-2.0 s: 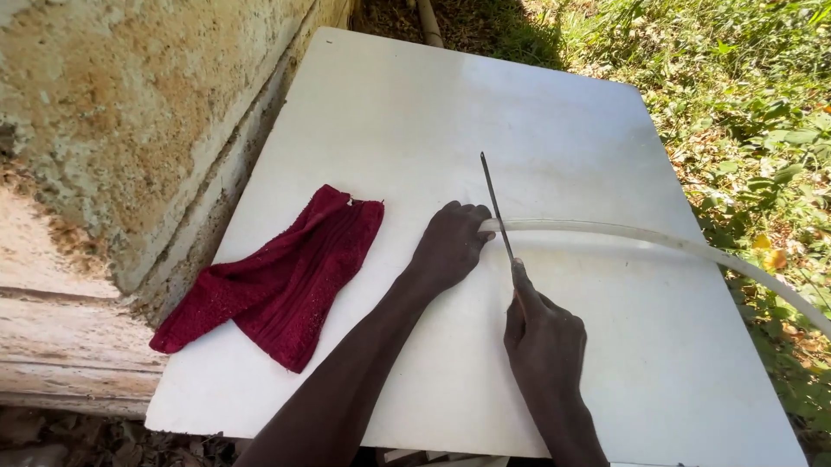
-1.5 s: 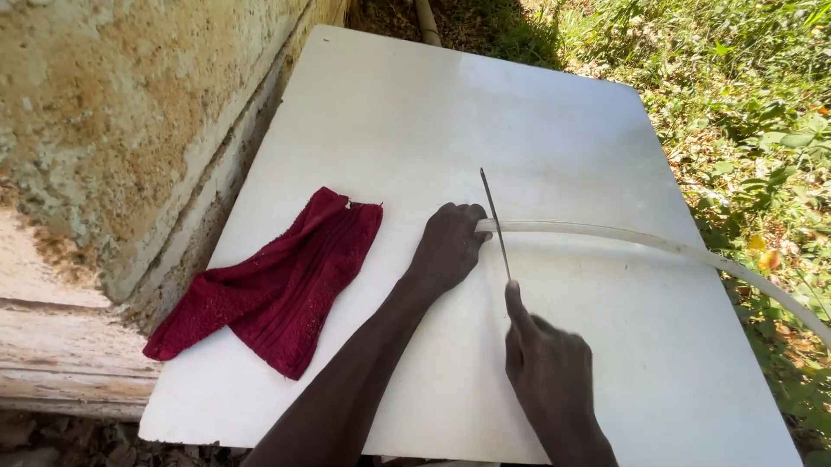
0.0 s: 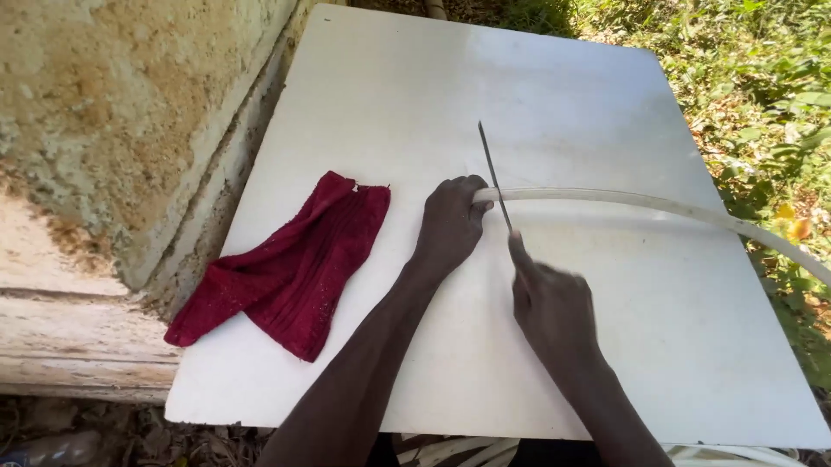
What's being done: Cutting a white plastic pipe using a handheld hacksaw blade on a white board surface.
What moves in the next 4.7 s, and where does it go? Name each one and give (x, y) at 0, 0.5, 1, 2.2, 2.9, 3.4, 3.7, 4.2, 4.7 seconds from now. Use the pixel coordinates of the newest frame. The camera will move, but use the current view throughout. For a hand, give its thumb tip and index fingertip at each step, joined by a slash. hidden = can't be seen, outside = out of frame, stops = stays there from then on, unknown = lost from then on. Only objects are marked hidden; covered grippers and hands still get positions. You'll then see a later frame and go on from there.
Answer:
hacksaw blade: (495, 179) (491, 182) (494, 153) (493, 172) (488, 162) (490, 176) (493, 179) (474, 151) (475, 144)
long white plastic pipe: (669, 206) (659, 194) (680, 201) (662, 197) (668, 204) (669, 195) (678, 205) (676, 191) (670, 186)
left hand: (489, 199)/(487, 198) (485, 196)/(485, 193) (494, 194)/(498, 193) (488, 186)/(484, 194) (492, 188)/(485, 199) (490, 187)/(484, 199) (493, 189)/(484, 198) stops
right hand: (528, 276)/(510, 233) (528, 281)/(511, 240) (518, 231)/(513, 237) (520, 252)/(523, 261) (513, 236)/(515, 246) (522, 252)/(523, 264) (520, 265)/(522, 270) (508, 213)/(509, 230) (506, 207)/(505, 224)

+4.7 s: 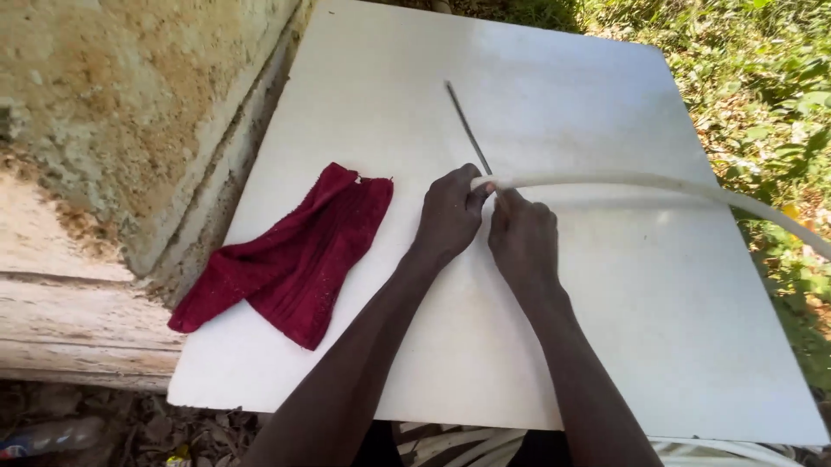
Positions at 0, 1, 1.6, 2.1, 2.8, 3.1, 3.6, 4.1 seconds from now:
hacksaw blade: (473, 139) (568, 145) (572, 97) (494, 101) (495, 105) (496, 102) (484, 162) (485, 148)
long white plastic pipe: (665, 183) (758, 204) (758, 204) (662, 205) (638, 203) (639, 202) (657, 202) (653, 201)
short white pipe piece: hidden (442, 156) (479, 169) (480, 192) (483, 191) stops
left hand: (493, 178)/(481, 195) (454, 150)/(451, 169) (491, 170)/(489, 170) (484, 201)/(484, 189) (479, 204)/(478, 189) (479, 202)/(477, 186) (477, 198)/(476, 183) (485, 199)/(483, 184)
right hand: (503, 202)/(502, 219) (592, 242)/(573, 247) (624, 165)/(614, 167) (544, 166)/(545, 170) (545, 163)/(543, 172) (548, 161)/(544, 171) (516, 230)/(515, 236) (507, 208)/(506, 220)

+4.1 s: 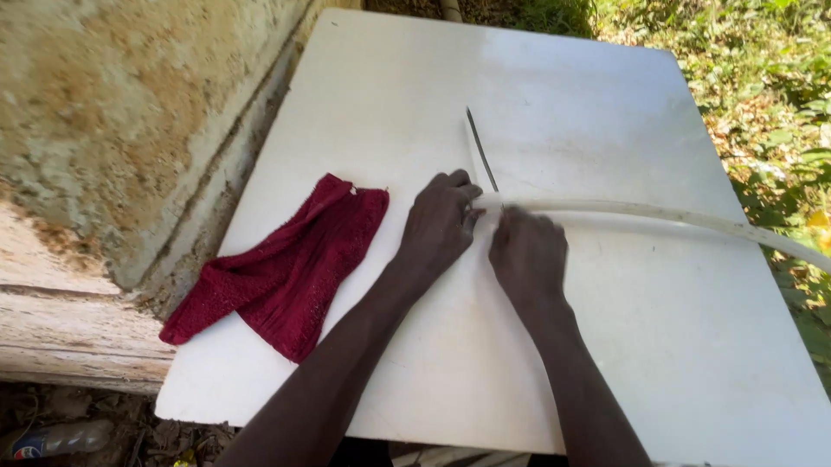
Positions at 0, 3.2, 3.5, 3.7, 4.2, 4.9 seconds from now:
hacksaw blade: (484, 158) hidden hidden (523, 228) (515, 226) (503, 204)
long white plastic pipe: (662, 213) hidden (800, 251) (800, 251) (694, 222) (675, 222)
right hand: (507, 220)/(507, 232) (536, 311)/(548, 296) (529, 308)/(527, 286) (541, 311)/(539, 317) (542, 305)/(538, 316) (521, 291)/(522, 271)

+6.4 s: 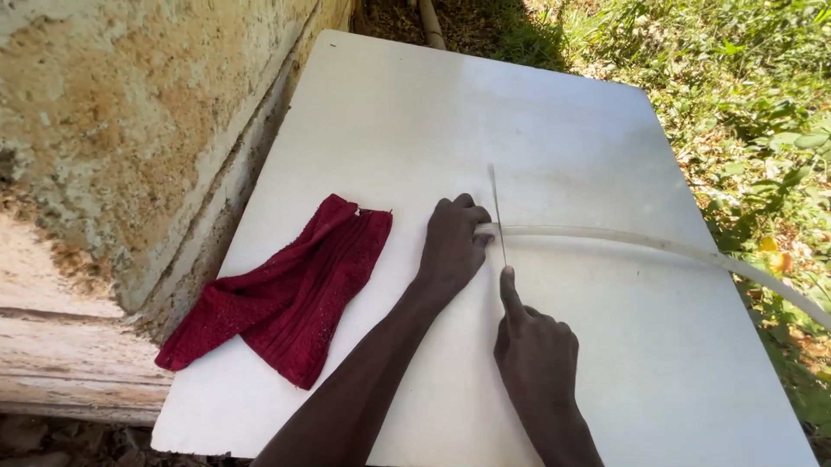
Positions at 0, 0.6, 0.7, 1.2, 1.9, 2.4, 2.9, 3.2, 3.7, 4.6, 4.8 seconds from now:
hacksaw blade: (499, 218) (490, 181) (498, 212) (501, 207) (496, 218) (495, 197) (509, 224) (511, 228) (497, 198) (477, 165) (492, 201)
long white plastic pipe: (669, 244) (666, 233) (668, 229) (664, 225) (660, 231) (662, 226) (687, 226) (685, 227) (676, 222) (664, 222) (660, 224)
left hand: (487, 234)/(489, 226) (489, 237)/(491, 229) (487, 234)/(491, 227) (489, 236)/(491, 225) (485, 233)/(487, 225) (481, 234)/(485, 228) (492, 218)/(487, 218) (496, 214)/(487, 222) (491, 211)/(483, 224) stops
right hand: (513, 312)/(508, 264) (512, 269)/(503, 228) (522, 311)/(511, 259) (524, 298)/(510, 253) (523, 315)/(511, 262) (518, 287)/(504, 239) (535, 303)/(535, 272) (539, 309)/(534, 311) (510, 269)/(512, 271) (501, 243)/(501, 256) (508, 274)/(508, 289)

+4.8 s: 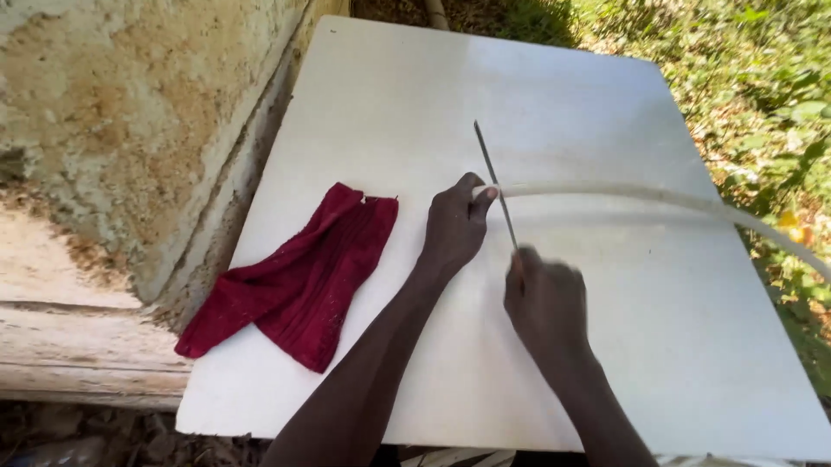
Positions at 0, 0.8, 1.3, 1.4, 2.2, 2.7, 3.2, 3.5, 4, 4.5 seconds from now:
hacksaw blade: (495, 182) (490, 167) (475, 141) (492, 179) (500, 198) (485, 160) (511, 213) (530, 186) (573, 155) (513, 128)
long white plastic pipe: (669, 197) (673, 196) (681, 196) (683, 209) (689, 210) (706, 197) (720, 225) (720, 225) (732, 232) (686, 215)
short white pipe piece: hidden hidden hidden hidden hidden hidden (448, 174) (480, 180) (525, 226) (503, 212)
left hand: (490, 189)/(483, 204) (494, 189)/(484, 204) (499, 192)/(487, 206) (495, 191)/(487, 206) (496, 189)/(488, 205) (496, 189)/(488, 206) (460, 162)/(464, 184) (486, 186)/(484, 182) (522, 235)/(528, 217) (511, 216)/(508, 203)
right hand: (513, 256)/(514, 270) (511, 237)/(512, 255) (506, 223)/(507, 238) (512, 257)/(511, 273) (525, 264)/(524, 286) (510, 232)/(512, 251) (553, 281)/(548, 293) (560, 274)/(544, 279) (590, 237)/(575, 241) (569, 179)/(565, 193)

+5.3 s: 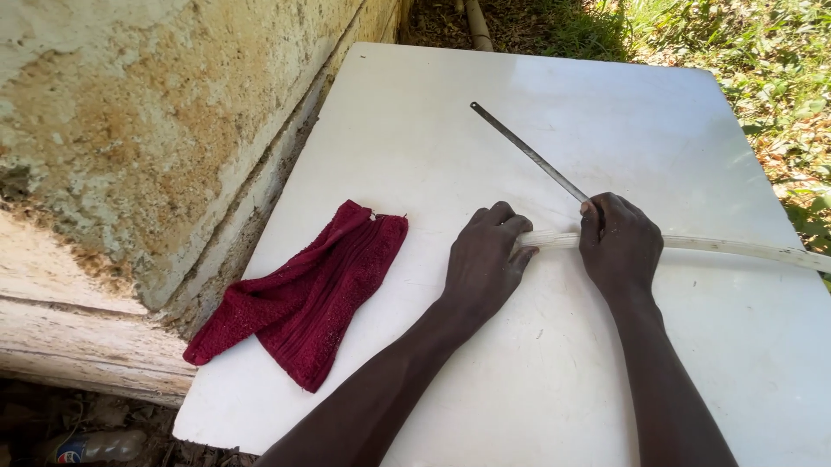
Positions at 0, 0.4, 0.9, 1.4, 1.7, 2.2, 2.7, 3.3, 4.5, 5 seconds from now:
hacksaw blade: (530, 153) (529, 152) (591, 108) (546, 223) (539, 208) (552, 235) (541, 205) (555, 226) hidden (541, 209)
long white plastic pipe: (682, 243) (670, 241) (705, 246) (742, 249) (737, 247) (733, 247) (796, 262) (766, 292) stops
short white pipe piece: (527, 239) (527, 239) (532, 240) (538, 237) (539, 237) (538, 237) (535, 236) outside hidden hidden
left hand: (532, 251)/(530, 233) (526, 251)/(525, 232) (527, 254)/(520, 251) (532, 249)/(530, 232) (532, 249)/(530, 233) (528, 251)/(530, 239) (534, 248)/(530, 230) outside (575, 308)/(564, 307) (519, 276)/(520, 237)
right hand: (591, 203)/(590, 215) (593, 207)/(589, 217) (623, 221)/(607, 225) (575, 302)/(569, 322) (570, 284)/(571, 300) (585, 324)/(589, 346) (561, 283)/(562, 289) (543, 301)/(544, 283) (542, 284)/(534, 279) (566, 291)/(564, 296)

